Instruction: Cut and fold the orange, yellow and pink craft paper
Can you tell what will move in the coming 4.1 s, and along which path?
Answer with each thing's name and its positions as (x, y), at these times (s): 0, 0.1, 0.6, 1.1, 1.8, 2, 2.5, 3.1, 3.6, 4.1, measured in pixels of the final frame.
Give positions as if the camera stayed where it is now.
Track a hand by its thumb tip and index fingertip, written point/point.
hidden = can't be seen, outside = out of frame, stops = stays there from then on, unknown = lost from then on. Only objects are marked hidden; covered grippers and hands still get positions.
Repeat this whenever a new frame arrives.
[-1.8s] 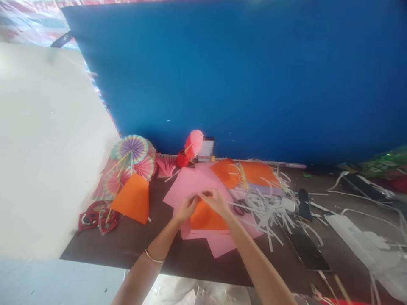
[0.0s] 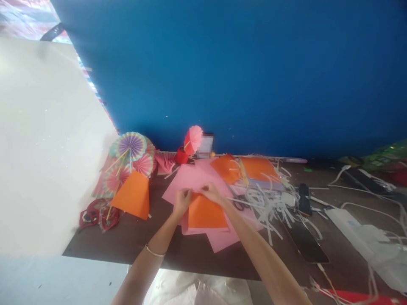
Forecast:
left hand: (192, 187)/(192, 197) (192, 188)/(190, 198) (188, 190)/(187, 194) (192, 200)/(190, 189) (193, 202)/(190, 189) (193, 202)/(189, 190) (193, 202)/(190, 189) (199, 203)/(194, 189) (199, 207)/(197, 191) (201, 206)/(198, 190)
right hand: (198, 190)/(201, 194) (196, 191)/(201, 195) (198, 190)/(201, 194) (197, 190)/(200, 192) (200, 194)/(206, 194) (200, 194)/(207, 195) (203, 195)/(208, 195) (201, 194)/(209, 195) (208, 194)/(212, 194) (210, 194)/(213, 195)

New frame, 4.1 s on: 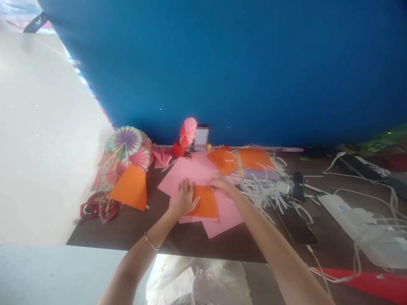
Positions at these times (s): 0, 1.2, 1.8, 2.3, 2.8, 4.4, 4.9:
orange paper square: (200, 202) (199, 203) (197, 201) (198, 206) (197, 220) (197, 194) (203, 191)
left hand: (198, 197)/(195, 182) (199, 199)/(191, 182) (184, 189)/(180, 183) (187, 189)/(187, 188) (194, 194)/(195, 193) (182, 185)/(184, 185) (176, 182)/(178, 182)
right hand: (206, 185)/(209, 186) (210, 192)/(210, 186) (215, 192)/(214, 191) (211, 194)/(210, 186) (197, 193)/(198, 198) (215, 186)/(213, 190) (220, 183)/(218, 187)

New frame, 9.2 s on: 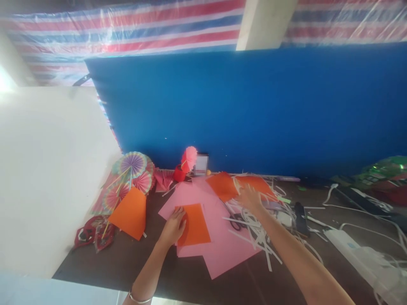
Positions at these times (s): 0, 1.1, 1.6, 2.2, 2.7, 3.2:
yellow paper square: hidden hidden (242, 168) (190, 212) (191, 212) (193, 207)
left hand: (183, 220)/(186, 212) (184, 221)/(188, 212) (184, 220)/(188, 212) (182, 212)/(178, 201) (182, 219)/(179, 201) (189, 226)/(191, 214)

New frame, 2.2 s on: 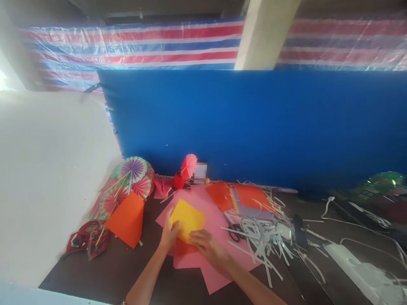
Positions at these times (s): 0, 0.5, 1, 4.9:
left hand: (180, 220)/(176, 208) (179, 227)/(177, 208) (186, 235)/(189, 223) (190, 231)/(193, 223)
right hand: (195, 241)/(189, 241) (223, 212)/(230, 198) (201, 230)/(193, 229) (200, 232)/(199, 235)

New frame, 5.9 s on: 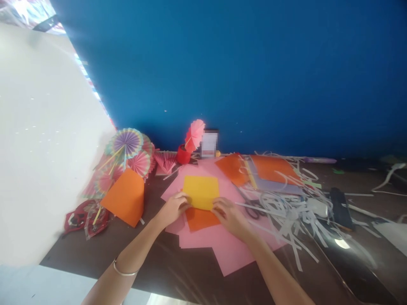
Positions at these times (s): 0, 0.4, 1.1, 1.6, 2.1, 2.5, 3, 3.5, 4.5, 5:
left hand: (190, 204)/(190, 208) (188, 202)/(185, 205) (188, 202)/(184, 205) (188, 202)/(184, 206) (187, 202)/(184, 206) (186, 201)/(189, 200) (192, 212)/(203, 205) (195, 218)/(203, 210) (185, 212)/(193, 200) (187, 204)/(190, 195)
right hand: (214, 209)/(214, 212) (215, 206)/(216, 209) (214, 204)/(215, 205) (214, 204)/(215, 204) (214, 203)/(214, 205) (214, 204)/(215, 207) (215, 204)/(215, 205) (215, 203)/(214, 201) (219, 214)/(217, 210) (220, 214)/(217, 209)

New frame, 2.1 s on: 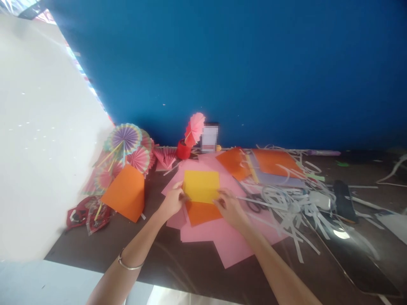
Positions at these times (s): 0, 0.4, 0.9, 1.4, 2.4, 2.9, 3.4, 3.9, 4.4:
left hand: (188, 196)/(185, 201) (187, 196)/(190, 195) (193, 206)/(204, 199) (196, 212)/(204, 205) (187, 207)/(194, 194) (188, 199)/(191, 190) (192, 200)/(196, 195) (196, 202)/(199, 199) (195, 203)/(199, 203)
right hand: (216, 198)/(215, 199) (215, 198)/(216, 201) (216, 198)/(216, 199) (216, 197)/(215, 195) (221, 209)/(218, 204) (222, 208)/(219, 203) (221, 202)/(215, 201) (221, 202)/(215, 205) (212, 205)/(203, 204)

